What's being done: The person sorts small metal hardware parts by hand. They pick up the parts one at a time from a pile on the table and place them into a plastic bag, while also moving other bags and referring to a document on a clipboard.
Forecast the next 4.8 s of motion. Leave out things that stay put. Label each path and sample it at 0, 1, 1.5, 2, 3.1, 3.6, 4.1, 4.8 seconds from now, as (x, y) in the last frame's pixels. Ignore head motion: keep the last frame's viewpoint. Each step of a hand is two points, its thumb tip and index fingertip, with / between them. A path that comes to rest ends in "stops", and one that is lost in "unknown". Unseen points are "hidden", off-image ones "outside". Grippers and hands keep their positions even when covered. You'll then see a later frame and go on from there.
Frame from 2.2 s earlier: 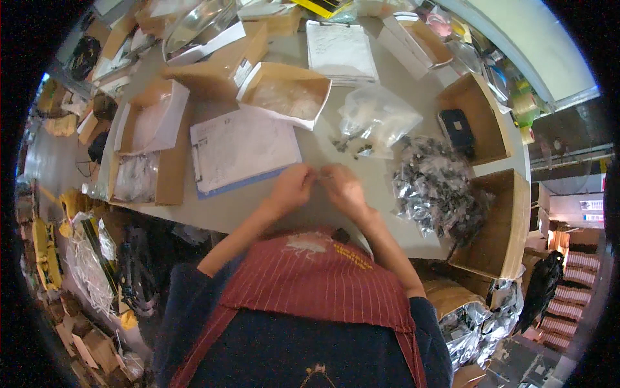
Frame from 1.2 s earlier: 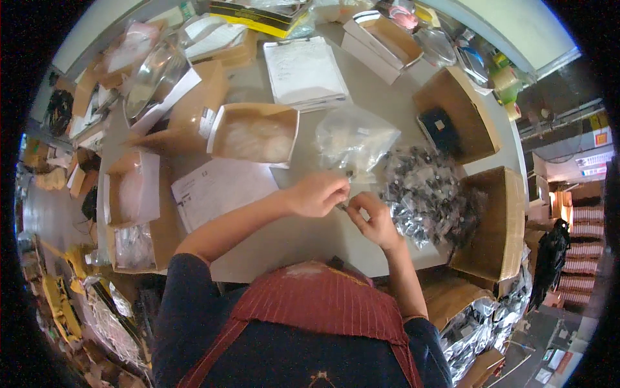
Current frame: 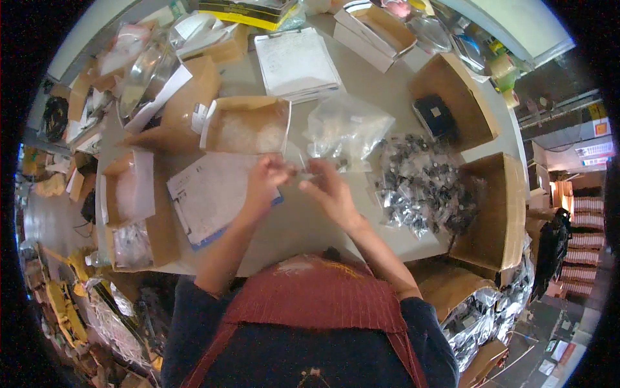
small clear plastic bag: (299, 169) (290, 209) (294, 215) (305, 221) (313, 219) (314, 220) (311, 219) (308, 219)
bunch of small dark metal parts: (338, 164) (327, 161) (324, 182) (321, 177) stops
left hand: (286, 169)/(283, 164) (290, 205)/(291, 201) (293, 212)/(289, 210) (307, 223)/(297, 221) (318, 224)/(317, 216) (322, 224)/(319, 214) (320, 225)/(317, 215) (310, 227)/(309, 217)
right hand: (309, 184)/(313, 171) (314, 185)/(320, 165) (340, 209)/(340, 190) (345, 203)/(339, 192) (334, 200)/(334, 189) (329, 214)/(327, 207) (332, 211)/(329, 202) (323, 216)/(319, 205)

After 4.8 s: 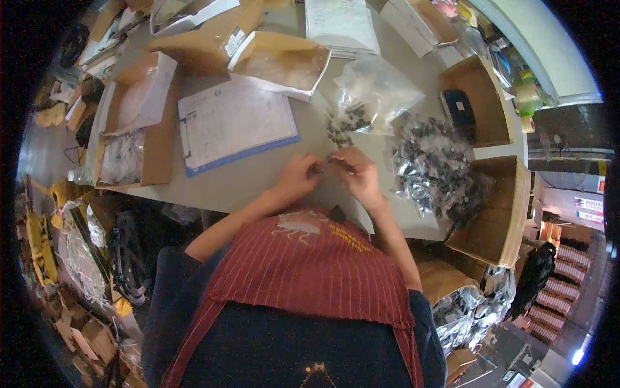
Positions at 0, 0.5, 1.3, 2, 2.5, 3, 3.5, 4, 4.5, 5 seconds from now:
small clear plastic bag: (319, 169) (325, 172) (331, 164) (386, 150) hidden hidden hidden hidden hidden hidden
small clear plastic bag: hidden hidden hidden hidden hidden (311, 68) (324, 109) (302, 167) (315, 162) (322, 166)
left hand: (318, 177)/(321, 166) (318, 169)/(318, 163) (323, 159)/(327, 155) (324, 54)/(311, 52) (319, 61)/(313, 64) (309, 59)/(307, 60) (304, 115)/(306, 118) (303, 167)/(306, 159) (315, 163)/(309, 161) (327, 170)/(320, 163)
right hand: (338, 166)/(336, 154) (338, 175)/(338, 168) (336, 170)/(338, 162) (394, 150)/(396, 145) (339, 139)/(340, 128) (359, 158)/(358, 148) (330, 114)/(324, 111) (344, 153)/(340, 136) (356, 162)/(353, 148) (357, 160)/(356, 152)

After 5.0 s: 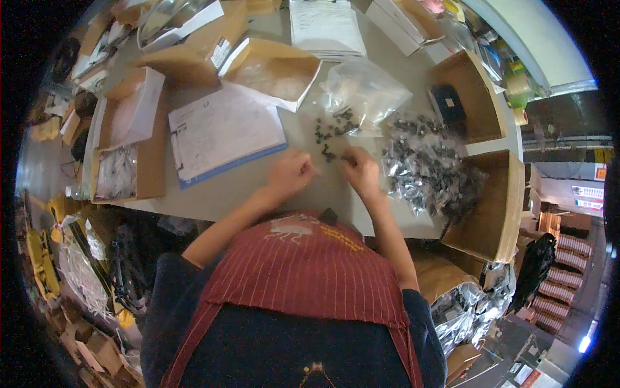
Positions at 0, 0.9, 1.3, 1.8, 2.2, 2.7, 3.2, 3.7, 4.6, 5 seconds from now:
small clear plastic bag: hidden hidden hidden hidden hidden hidden hidden hidden (292, 75) (273, 88)
left hand: (317, 174)/(311, 167) (313, 178)/(317, 167) (320, 181)/(323, 172) (315, 176)/(315, 165) (316, 179)/(316, 168) (316, 178)/(317, 166) (313, 170)/(314, 161) (310, 162)/(312, 158) (289, 73)/(291, 72) (276, 84)/(275, 82)
right hand: (347, 163)/(346, 155) (340, 164)/(338, 156) (337, 163)/(337, 152) (325, 168)/(324, 158) (332, 142)/(333, 131) (335, 165)/(335, 155) (330, 175)/(327, 166) (323, 165)/(322, 161) (324, 150)/(315, 130) (344, 167)/(338, 149)

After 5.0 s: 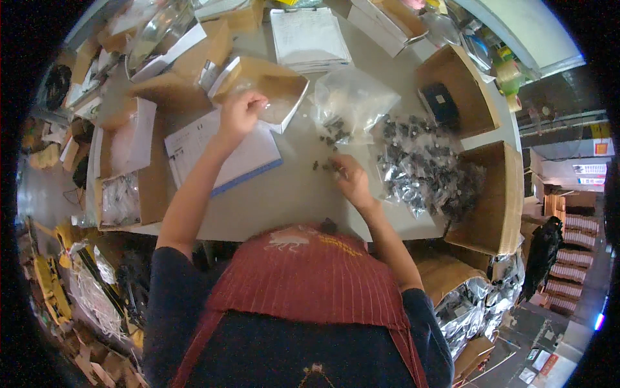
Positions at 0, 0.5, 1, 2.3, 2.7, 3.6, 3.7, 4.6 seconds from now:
small clear plastic bag: (263, 106) (299, 161) (315, 176) (307, 182) stops
left hand: (266, 102)/(265, 100) (300, 160)/(295, 157) (319, 187)/(313, 173) (312, 191)/(307, 180) (313, 189)/(308, 178) (313, 188)/(308, 178) (314, 189)/(309, 177) (305, 178)/(305, 174)
right hand: (341, 176)/(333, 160) (341, 177)/(339, 167) (328, 180)/(324, 172) (322, 179)/(317, 169) (341, 155)/(339, 145) (331, 165)/(330, 157) (324, 176)/(321, 168) (315, 182)/(317, 174)

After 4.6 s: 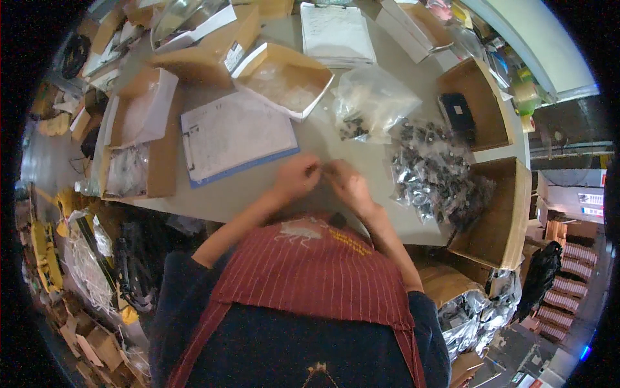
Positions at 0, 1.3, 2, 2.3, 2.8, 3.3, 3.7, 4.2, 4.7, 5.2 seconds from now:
small clear plastic bag: hidden (300, 84) (287, 80) (322, 168) (304, 180) (313, 179) (323, 180) (322, 176) (318, 178) (316, 177)
bunch of small dark metal parts: (353, 128) (356, 124) (347, 141) (348, 132) stops
left hand: (319, 170)/(319, 166) (294, 82)/(293, 75) (296, 79)/(279, 92) (324, 163)/(312, 178) (305, 176)/(307, 169) (314, 178)/(312, 177) (326, 181)/(316, 178) (329, 184)/(323, 172) stops
right hand: (329, 175)/(331, 167) (339, 136)/(353, 119) (333, 185)/(335, 162) (328, 180)/(329, 155) (351, 169)/(347, 155) (359, 174)/(359, 170) (355, 178)/(354, 171) (346, 171)/(347, 160) (340, 173)/(339, 166) (336, 163)/(334, 153)

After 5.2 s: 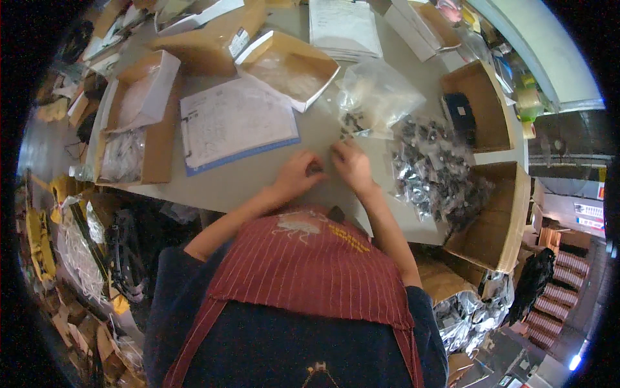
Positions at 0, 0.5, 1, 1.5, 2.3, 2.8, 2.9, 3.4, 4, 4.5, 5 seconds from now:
small clear plastic bag: (315, 169) (315, 169) (314, 171) (317, 175) (316, 175) (317, 174) (317, 175) (310, 168) (318, 168) (367, 155) hidden
left hand: (324, 178)/(319, 165) (320, 178)/(319, 164) (324, 185)/(327, 165) (322, 182)/(319, 172) (326, 180)/(319, 173) (328, 183)/(321, 175) (327, 183)/(321, 174) (315, 176)/(318, 164) (313, 164)/(316, 159) (324, 101)/(324, 98) (271, 73)/(272, 68)
right hand: (336, 155)/(335, 145) (334, 176)/(327, 166) (332, 182)/(326, 173) (339, 151)/(335, 140) (350, 161)/(352, 146) (350, 167)/(350, 159) (338, 172)/(339, 162) (327, 173)/(323, 165) (325, 170)/(327, 163) (384, 158)/(383, 160) (354, 160)/(351, 144)

